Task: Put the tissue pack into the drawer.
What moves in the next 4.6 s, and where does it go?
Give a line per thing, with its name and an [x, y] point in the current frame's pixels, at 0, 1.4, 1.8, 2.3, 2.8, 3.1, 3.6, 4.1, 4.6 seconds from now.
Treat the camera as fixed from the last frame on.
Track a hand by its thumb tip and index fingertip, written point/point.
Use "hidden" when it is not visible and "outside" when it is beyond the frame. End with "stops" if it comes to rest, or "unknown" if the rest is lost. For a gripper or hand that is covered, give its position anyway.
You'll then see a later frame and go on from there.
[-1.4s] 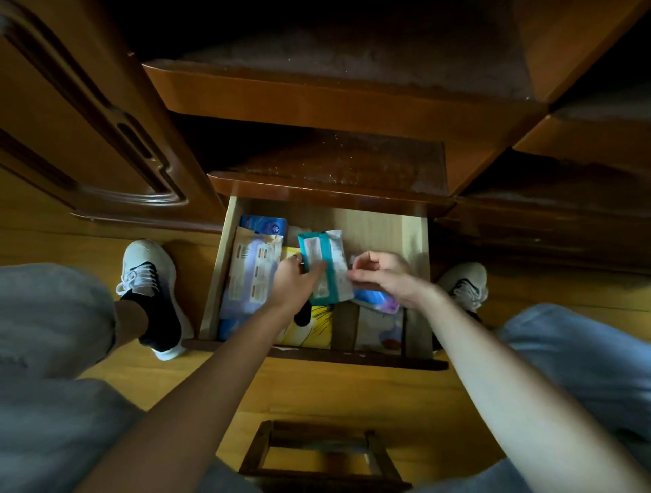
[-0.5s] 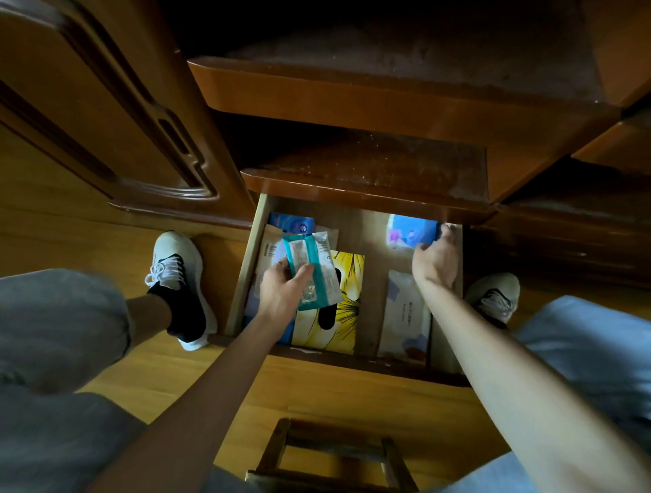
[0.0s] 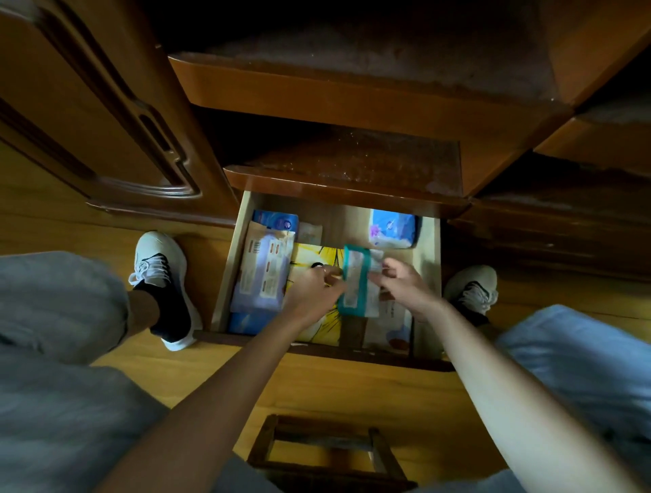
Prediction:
teal and white wipes pack: [361, 282] [372, 256] [378, 274] [356, 300] [386, 316] [383, 332] [385, 321] [386, 319] [404, 332]
white wipes pack with orange and lavender print: [263, 268] [325, 271] [327, 294] [357, 268] [393, 284] [391, 279] [392, 276] [392, 278] [408, 304]
left hand: [343, 279]/[344, 273] [317, 300]/[314, 269] [304, 286]/[297, 274] [327, 279]/[334, 286] [327, 295]/[327, 281] [326, 299]/[328, 284] [319, 300]/[323, 285] [319, 304]/[325, 288] [342, 278]/[348, 247]
right hand: [367, 273]/[368, 268] [380, 251]/[408, 229] [392, 265]/[390, 259] [363, 282]/[368, 276] [390, 314]/[413, 276] [359, 301]/[377, 260] [364, 311]/[389, 270] [364, 313]/[387, 274] [401, 278]/[407, 240]

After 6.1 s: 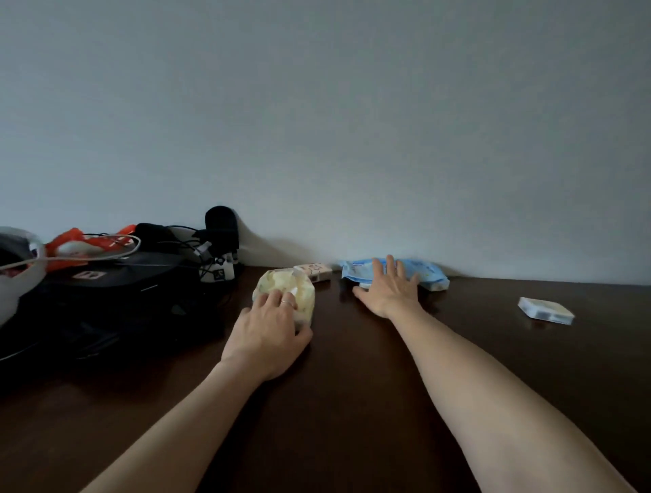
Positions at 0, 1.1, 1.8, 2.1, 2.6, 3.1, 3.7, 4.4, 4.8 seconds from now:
pale yellow tissue pack: [285, 293] outside outside outside outside outside stops
large light blue wipes pack: [397, 273] outside outside outside outside outside hidden hidden outside
left hand: [309, 319]/[295, 300] outside outside outside outside outside outside outside outside
right hand: [356, 289]/[376, 263] outside outside outside outside outside outside outside outside

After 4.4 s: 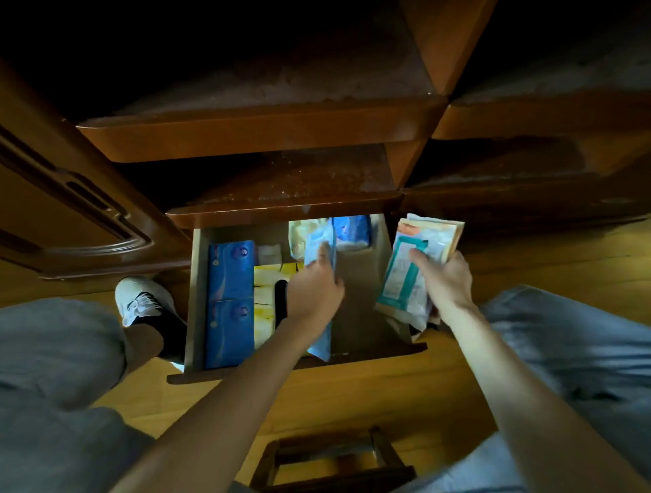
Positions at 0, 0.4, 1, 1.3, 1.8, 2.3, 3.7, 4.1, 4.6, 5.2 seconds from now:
teal and white wipes pack: [409, 276] [419, 270] [372, 284] [355, 300] [348, 309] [356, 313] stops
white wipes pack with orange and lavender print: [427, 238] [443, 233] [382, 245] [353, 260] [345, 274] [342, 272] hidden hidden hidden [351, 269]
flat white wipes pack: [417, 315] [435, 216] [385, 230] hidden hidden hidden hidden hidden hidden hidden
pale yellow tissue pack: [303, 237] [303, 237] [303, 237] [303, 237] [303, 237] [303, 237] [306, 238] [310, 236] [330, 228] [354, 227]
large light blue wipes pack: [320, 285] [364, 299] [342, 282] [317, 249] stops
left hand: [336, 275]/[323, 242] [331, 297]/[324, 284] [342, 307]/[342, 311] [333, 268]/[347, 280] [339, 283]/[352, 294] [346, 291]/[352, 296] [309, 254]/[300, 244] [314, 259]/[307, 249] [342, 264]/[328, 237] [346, 265]/[353, 242]
right hand: [413, 252]/[425, 248] [426, 247]/[435, 245] [370, 263]/[380, 254] [346, 279]/[368, 266] [357, 287]/[372, 262] [352, 290]/[347, 256] [334, 258]/[338, 251] [334, 262]/[341, 255] [343, 266]/[348, 253] [364, 252]/[361, 252]

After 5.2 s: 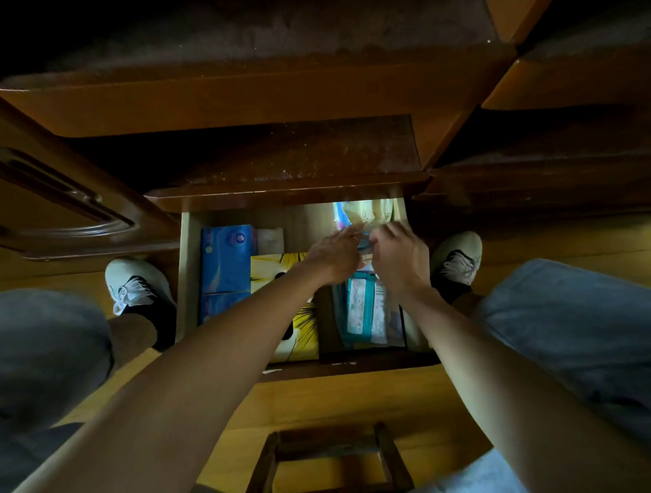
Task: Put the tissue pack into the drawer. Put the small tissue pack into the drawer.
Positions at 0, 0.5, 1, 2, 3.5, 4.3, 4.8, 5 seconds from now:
pocket tissue pack with red cartoon print: hidden hidden hidden hidden outside [210, 242] [261, 330] [257, 307]
cream pocket tissue pack: hidden hidden hidden hidden outside [321, 239] [290, 310] [284, 301]
left hand: [357, 257]/[366, 229] [341, 251]/[345, 205] [341, 259]/[346, 216] unknown
right hand: [379, 244]/[376, 244] [378, 242]/[377, 216] [390, 242]/[388, 226] outside outside [265, 201]/[274, 93] [274, 308]/[298, 239] [299, 312]/[312, 240]

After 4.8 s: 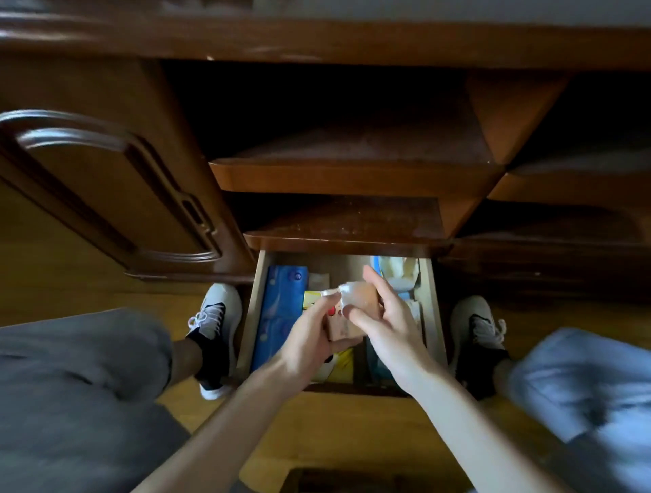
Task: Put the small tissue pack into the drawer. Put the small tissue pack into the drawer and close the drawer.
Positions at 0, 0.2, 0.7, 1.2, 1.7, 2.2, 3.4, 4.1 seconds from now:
pocket tissue pack with red cartoon print: [337, 316] [328, 308] [333, 300] [323, 317] [331, 281] [316, 281] [318, 305] hidden
cream pocket tissue pack: [359, 303] [351, 302] [359, 302] [336, 313] [338, 273] [319, 274] [321, 294] hidden
left hand: [337, 295]/[355, 294] [340, 295]/[343, 298] [346, 299]/[344, 302] [327, 310]/[333, 308] [298, 308]/[286, 292] [302, 319]/[283, 303] [336, 183]/[342, 178] outside
right hand: [345, 305]/[363, 264] [357, 315]/[371, 268] [361, 307]/[369, 277] [335, 321]/[339, 314] [338, 276]/[349, 271] [314, 276]/[322, 263] [414, 220]/[404, 214] outside

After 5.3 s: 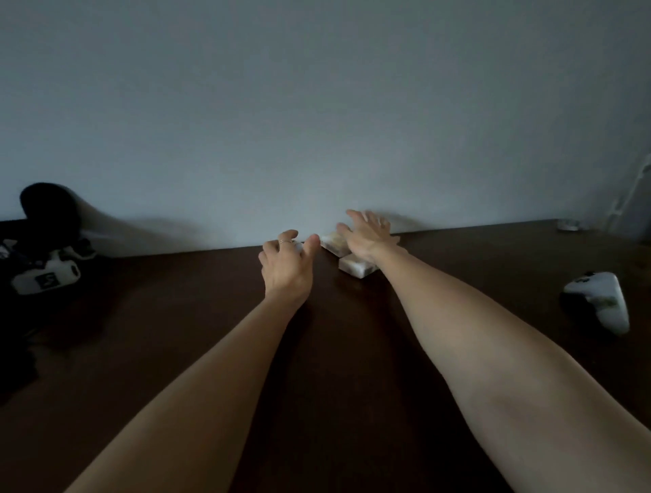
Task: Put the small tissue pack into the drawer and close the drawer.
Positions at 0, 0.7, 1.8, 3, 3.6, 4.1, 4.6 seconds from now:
white pocket tissue pack with red mark: [300, 247] hidden hidden outside outside outside outside
yellowish pocket tissue pack: [334, 244] hidden outside outside outside outside outside
white pocket tissue pack with dark lettering: [357, 265] [339, 292] outside outside outside outside outside
left hand: [312, 235]/[293, 232] [298, 256]/[290, 271] unknown
right hand: [339, 225]/[349, 215] [335, 302]/[339, 282] outside outside outside outside outside

